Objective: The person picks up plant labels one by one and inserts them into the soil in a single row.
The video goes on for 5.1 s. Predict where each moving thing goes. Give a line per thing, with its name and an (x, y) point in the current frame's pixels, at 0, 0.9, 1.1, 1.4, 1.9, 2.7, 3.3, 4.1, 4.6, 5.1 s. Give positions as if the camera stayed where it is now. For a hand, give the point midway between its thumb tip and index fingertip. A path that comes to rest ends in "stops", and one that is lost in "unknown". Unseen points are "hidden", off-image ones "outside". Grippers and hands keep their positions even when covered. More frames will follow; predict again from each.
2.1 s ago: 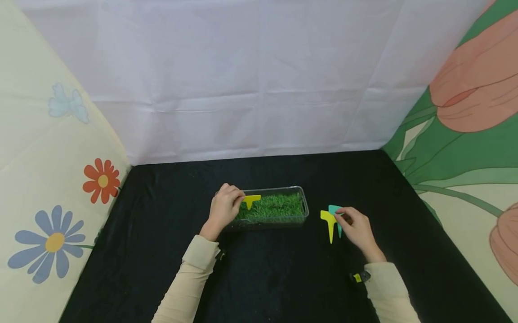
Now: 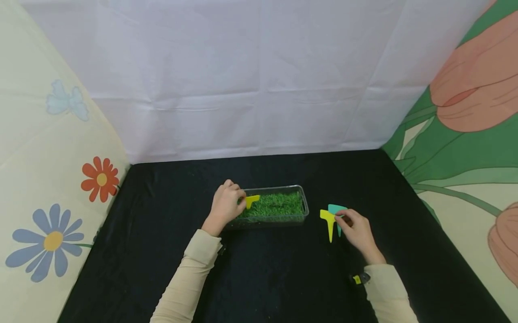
left hand: (255, 197) (260, 195) (261, 196) (262, 197) (262, 197) (259, 193) (237, 196) (213, 205) (213, 212) (212, 212)
right hand: (347, 217) (349, 218) (348, 218) (348, 219) (348, 219) (347, 218) (347, 217) (351, 218) (353, 213) (355, 211)

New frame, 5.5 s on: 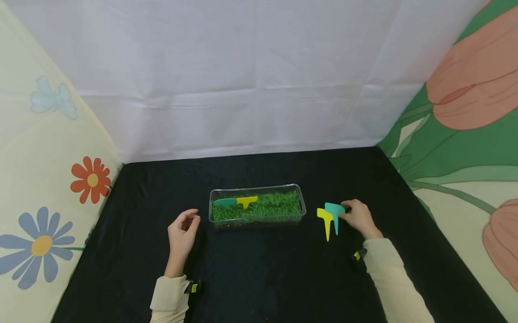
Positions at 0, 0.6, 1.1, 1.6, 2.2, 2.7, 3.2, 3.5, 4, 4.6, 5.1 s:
teal T-shaped plant label: (335, 212) (335, 211) (336, 212) (336, 213) (337, 213) (338, 212) (337, 209) (338, 207) (337, 202) (334, 199) (330, 196)
right hand: (352, 210) (352, 209) (353, 211) (355, 208) (358, 207) (358, 206) (357, 203) (357, 201) (358, 197) (356, 195) (353, 192)

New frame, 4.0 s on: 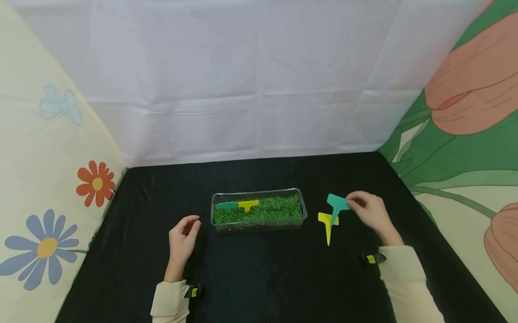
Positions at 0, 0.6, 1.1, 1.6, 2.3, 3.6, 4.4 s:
teal T-shaped plant label: (338, 205) (335, 202) (330, 198) (321, 196) (306, 196) (280, 194) (270, 198)
right hand: (358, 200) (356, 198) (353, 196) (344, 194) (327, 194) (300, 191) (288, 195)

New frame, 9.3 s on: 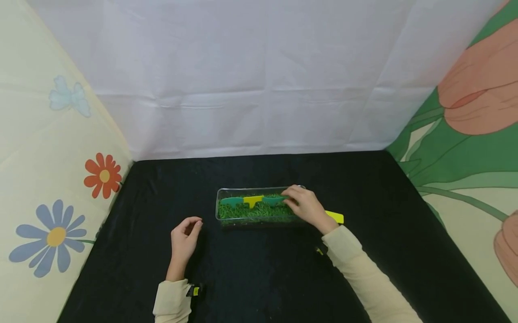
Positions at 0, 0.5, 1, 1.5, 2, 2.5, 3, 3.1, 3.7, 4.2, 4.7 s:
right hand: (293, 200) (302, 198) (316, 196) (330, 196) (339, 200) (344, 205) (346, 208) (346, 208) (349, 215) (348, 219) (347, 219)

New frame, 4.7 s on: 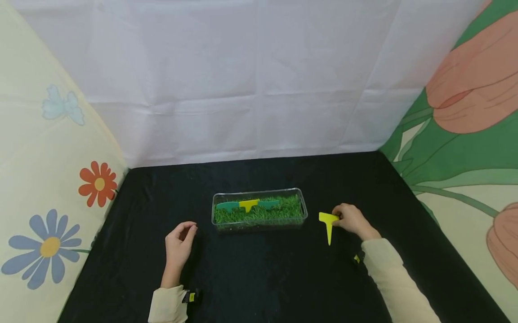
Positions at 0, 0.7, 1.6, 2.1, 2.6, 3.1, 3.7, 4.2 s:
yellow T-shaped plant label: (329, 223) (329, 223) (331, 224) (332, 224) (334, 221) (335, 220) (338, 216) (338, 207)
right hand: (343, 220) (344, 221) (346, 221) (349, 219) (351, 216) (352, 213) (353, 207) (356, 199)

